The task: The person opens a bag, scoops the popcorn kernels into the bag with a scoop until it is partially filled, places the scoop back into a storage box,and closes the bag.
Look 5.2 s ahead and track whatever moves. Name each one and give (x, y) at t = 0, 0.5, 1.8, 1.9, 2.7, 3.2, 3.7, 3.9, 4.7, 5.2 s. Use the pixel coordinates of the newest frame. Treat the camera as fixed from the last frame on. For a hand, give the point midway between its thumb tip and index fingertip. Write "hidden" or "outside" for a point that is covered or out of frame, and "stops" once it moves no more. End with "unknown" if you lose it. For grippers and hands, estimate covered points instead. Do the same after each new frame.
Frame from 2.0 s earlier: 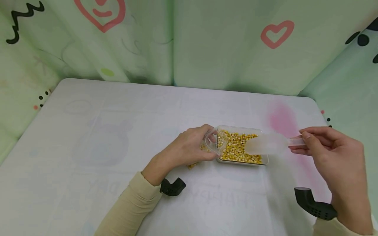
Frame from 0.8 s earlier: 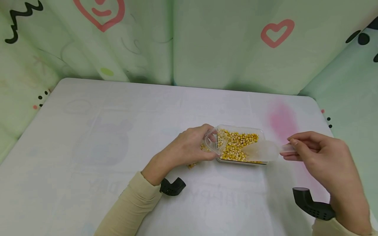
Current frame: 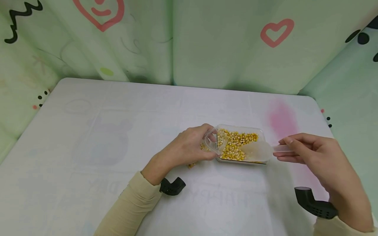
translucent plastic scoop: (262, 151) (262, 152) (251, 149) (249, 149) (246, 149) (248, 148) (249, 148) stops
right hand: (285, 141) (286, 142) (271, 141) (269, 141) (266, 139) (268, 140) (271, 140) (271, 140) (274, 140) (275, 141)

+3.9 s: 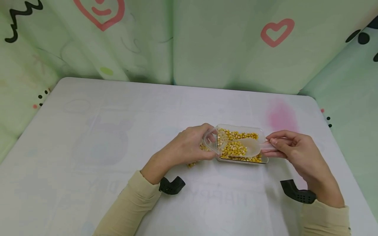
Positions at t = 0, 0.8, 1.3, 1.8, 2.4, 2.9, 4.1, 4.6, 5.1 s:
translucent plastic scoop: (250, 147) (251, 146) (251, 145) (251, 145) (251, 145) (252, 144) (256, 140) (258, 137) (259, 136)
right hand: (271, 140) (274, 140) (275, 140) (275, 141) (275, 141) (278, 140) (283, 137) (288, 134) (290, 132)

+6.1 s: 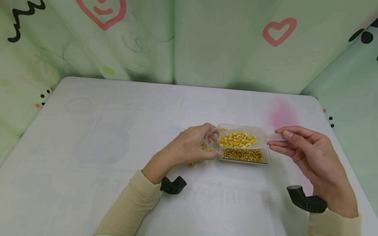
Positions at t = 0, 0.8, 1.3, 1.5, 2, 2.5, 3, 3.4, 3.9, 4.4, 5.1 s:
translucent plastic scoop: (249, 138) (246, 138) (246, 138) (246, 138) (251, 137) (259, 132) (264, 131) (266, 134) (268, 136) (267, 139) (264, 141)
right hand: (284, 133) (283, 133) (284, 134) (284, 134) (288, 132) (295, 128) (301, 127) (299, 127) (298, 129) (294, 131) (290, 134)

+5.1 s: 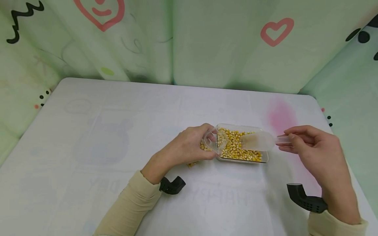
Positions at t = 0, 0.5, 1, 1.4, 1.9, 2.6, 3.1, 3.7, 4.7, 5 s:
translucent plastic scoop: (263, 141) (258, 142) (253, 141) (252, 141) (248, 141) (245, 141) (247, 142) (247, 143) (249, 142) (250, 141)
right hand: (288, 133) (282, 135) (276, 136) (275, 136) (269, 137) (268, 139) (270, 137) (268, 138) (273, 137) (273, 137)

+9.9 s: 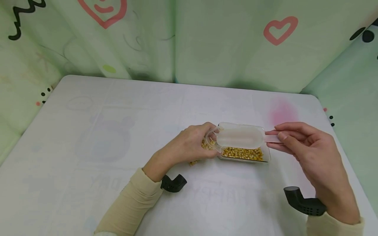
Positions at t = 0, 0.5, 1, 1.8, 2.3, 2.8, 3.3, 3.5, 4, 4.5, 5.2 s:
translucent plastic scoop: (246, 138) (251, 137) (258, 134) (260, 143) (256, 142) (259, 143) (271, 143) (274, 143) (271, 146) (268, 146) (261, 148)
right hand: (280, 132) (287, 132) (295, 130) (285, 134) (282, 132) (286, 131) (297, 131) (301, 130) (295, 131) (291, 132) (285, 135)

